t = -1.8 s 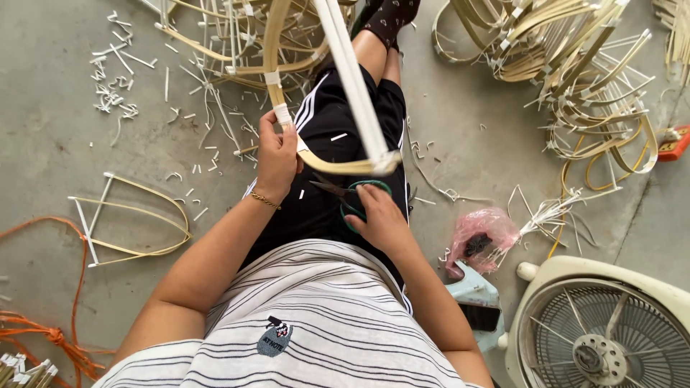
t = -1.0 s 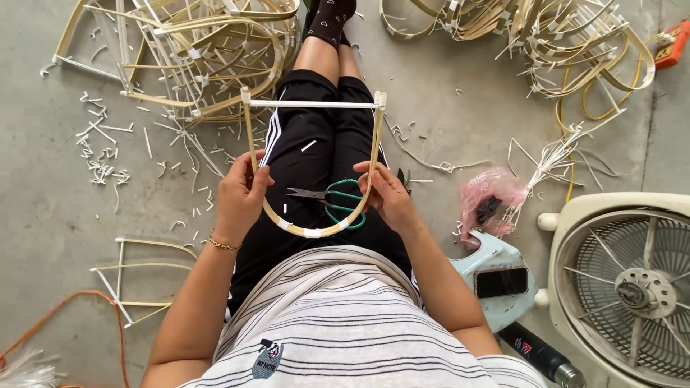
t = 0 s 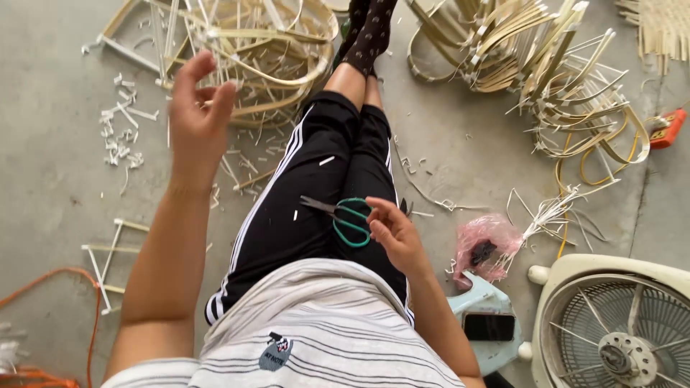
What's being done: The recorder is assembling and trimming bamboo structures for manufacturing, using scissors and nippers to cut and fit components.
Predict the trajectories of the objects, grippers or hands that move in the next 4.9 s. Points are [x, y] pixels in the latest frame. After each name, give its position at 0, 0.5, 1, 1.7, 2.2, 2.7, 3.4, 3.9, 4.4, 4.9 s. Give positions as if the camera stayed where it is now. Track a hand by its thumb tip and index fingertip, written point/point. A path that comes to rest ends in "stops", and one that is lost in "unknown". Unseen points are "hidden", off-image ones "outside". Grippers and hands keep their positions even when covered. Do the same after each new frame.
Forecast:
green-handled scissors: [339, 216] [339, 216] [351, 215] [412, 178] [523, 92] [518, 64] [470, 195] [389, 176] stops
U-shaped bamboo frame with white crossbar: hidden hidden hidden hidden hidden hidden [455, 175] [480, 168] [456, 183] [503, 137]
bunch of nested bamboo frames: [474, 43] [474, 43] [474, 43] [474, 43] [474, 43] [508, 45] [479, 91] [475, 114] stops
right hand: [375, 222]/[370, 200] [378, 218]/[374, 202] [355, 217]/[363, 194] [408, 192]/[414, 182] [518, 104]/[521, 104] [520, 73]/[524, 66] [459, 207]/[474, 209] [407, 189]/[407, 183] [418, 179]/[427, 172] [450, 202]/[460, 187]

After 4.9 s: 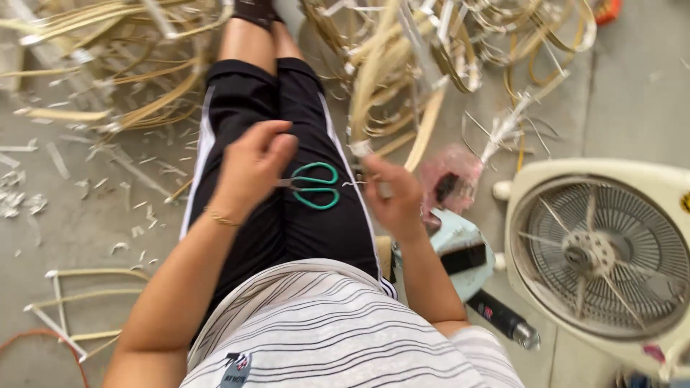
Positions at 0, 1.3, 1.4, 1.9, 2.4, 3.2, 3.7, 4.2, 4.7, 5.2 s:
U-shaped bamboo frame with white crossbar: [394, 97] [339, 235] [343, 236] [338, 221] [311, 163] [301, 202] [273, 163] [342, 205] [337, 214] [341, 227]
left hand: [292, 142]/[286, 126] [287, 227]/[282, 186] [284, 227]/[281, 192] [270, 205]/[274, 187] [272, 187]/[277, 170] [279, 201]/[288, 184] [273, 193]/[280, 175] [275, 190]/[276, 162] [278, 185]/[282, 160] [287, 211]/[293, 208]
right hand: [370, 178]/[371, 162] [287, 204]/[290, 205] [288, 202]/[291, 203] [281, 192]/[283, 188] [281, 162]/[282, 173] [283, 148]/[291, 150] [279, 178]/[279, 179] [267, 164]/[277, 174] [284, 197]/[291, 202] [279, 186]/[277, 203]

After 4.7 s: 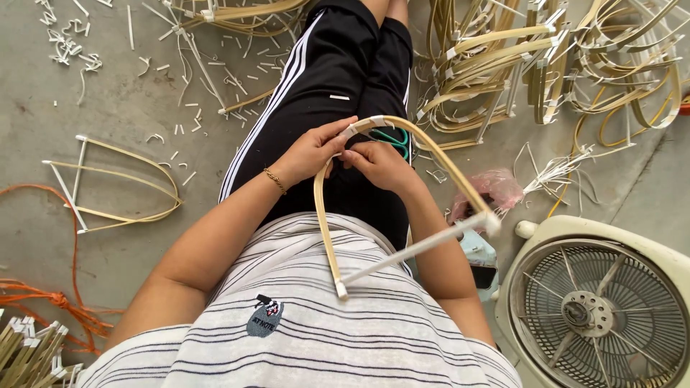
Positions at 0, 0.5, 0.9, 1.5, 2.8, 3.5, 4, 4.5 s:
green-handled scissors: [388, 138] [388, 138] [388, 138] [366, 132] [358, 161] [375, 150] [373, 145] [362, 156]
U-shaped bamboo frame with white crossbar: [394, 194] [394, 208] [391, 189] [300, 125] [402, 172] [400, 150] [401, 141] [394, 98]
left hand: [344, 141]/[356, 119] [341, 170]/[345, 170] [335, 155]/[341, 160] [320, 143]/[341, 125] [332, 154]/[343, 129] [327, 148]/[332, 114] [328, 148]/[339, 126] [329, 150]/[342, 135]
right hand: [345, 155]/[346, 163] [348, 143]/[338, 158] [347, 148]/[342, 150] [373, 143]/[375, 122] [351, 171]/[379, 164] [361, 157]/[387, 154] [359, 148]/[385, 148] [353, 158]/[368, 146]

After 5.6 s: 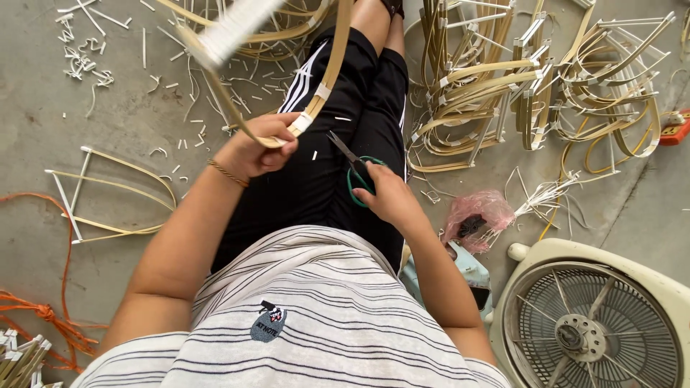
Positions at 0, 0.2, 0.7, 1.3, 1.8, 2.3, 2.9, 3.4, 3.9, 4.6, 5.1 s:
U-shaped bamboo frame with white crossbar: [270, 65] [320, 85] [342, 151] hidden hidden hidden hidden hidden hidden hidden hidden
U-shaped bamboo frame with white crossbar: hidden hidden hidden [494, 117] [471, 111] [455, 112] [377, 143] [380, 155] [378, 112] [389, 220] [388, 220]
left hand: [287, 136]/[307, 123] [293, 176]/[318, 175] [294, 132]/[290, 108] [258, 15]/[239, 3] [331, 139]/[331, 124] [373, 94]/[384, 97] [294, 110]/[291, 153] [317, 135]/[326, 129] [319, 131]/[324, 139] [345, 177]/[360, 150] [324, 180]/[324, 171]
right hand: [356, 191]/[368, 159] [376, 154]/[395, 112] [387, 156]/[380, 163] [422, 155]/[432, 135] [404, 137]/[415, 131] [414, 181]/[432, 167] [444, 163]/[421, 148] [435, 197]/[422, 185] [428, 165]/[415, 146] [332, 175]/[331, 169] [330, 174]/[327, 172]

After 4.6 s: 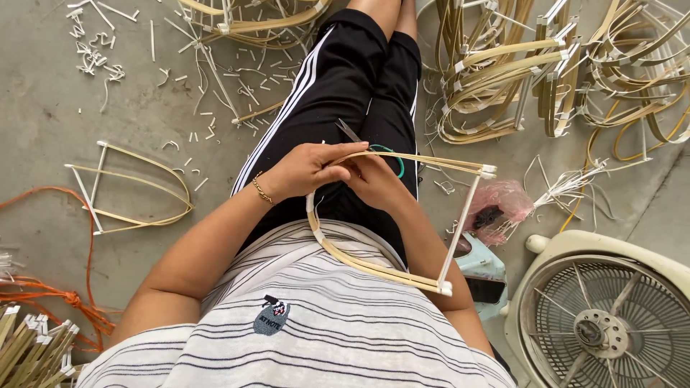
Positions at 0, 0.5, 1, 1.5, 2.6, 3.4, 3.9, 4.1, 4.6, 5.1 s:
U-shaped bamboo frame with white crossbar: [394, 216] [394, 215] [413, 205] [413, 216] [413, 204] [415, 196] [394, 191] [394, 195] [396, 196] [310, 117]
left hand: [349, 172]/[364, 144] [331, 173]/[331, 164] [337, 172]/[335, 145] [339, 168]/[348, 169] [344, 138]/[356, 128] [355, 146]/[359, 117] [347, 152]/[358, 143] [348, 156]/[358, 132] [353, 160]/[356, 149] [324, 133]/[329, 124]
right hand: [338, 169]/[338, 162] [336, 168]/[333, 165] [366, 137]/[360, 146] [348, 158]/[345, 153] [347, 160]/[345, 160] [355, 140]/[354, 142] [356, 143]/[359, 148] [364, 143]/[362, 157] [350, 118]/[340, 134] [366, 167]/[381, 145]

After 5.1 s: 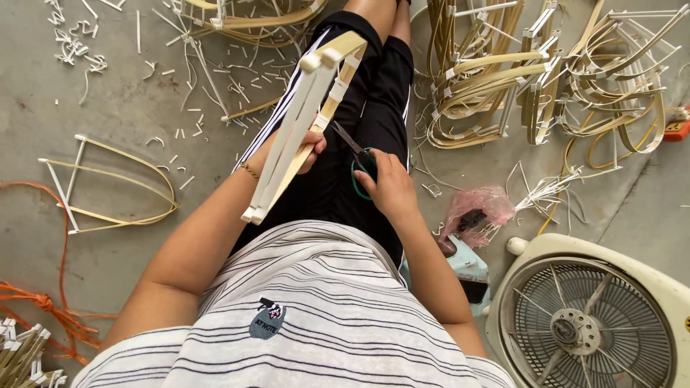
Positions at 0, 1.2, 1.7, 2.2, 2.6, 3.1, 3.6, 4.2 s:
green-handled scissors: [361, 161] [372, 161] [387, 161] [386, 148] [369, 167] [377, 160] [377, 160] [366, 165]
U-shaped bamboo frame with white crossbar: [307, 119] [395, 180] [399, 178] [406, 168] [396, 173] [403, 117] [390, 102] [386, 73]
left hand: [320, 135]/[325, 126] [336, 151]/[341, 117] [334, 153]/[339, 121] [337, 155]/[339, 128] [333, 149]/[341, 124] [324, 145]/[337, 127] [324, 146]/[341, 133] [317, 141]/[309, 125]
right hand: [361, 169]/[375, 148] [361, 170]/[381, 144] [366, 165]/[386, 158] [368, 151]/[392, 146] [353, 172]/[374, 170] [369, 163]/[388, 152] [361, 160]/[382, 167] [413, 138]/[409, 114]

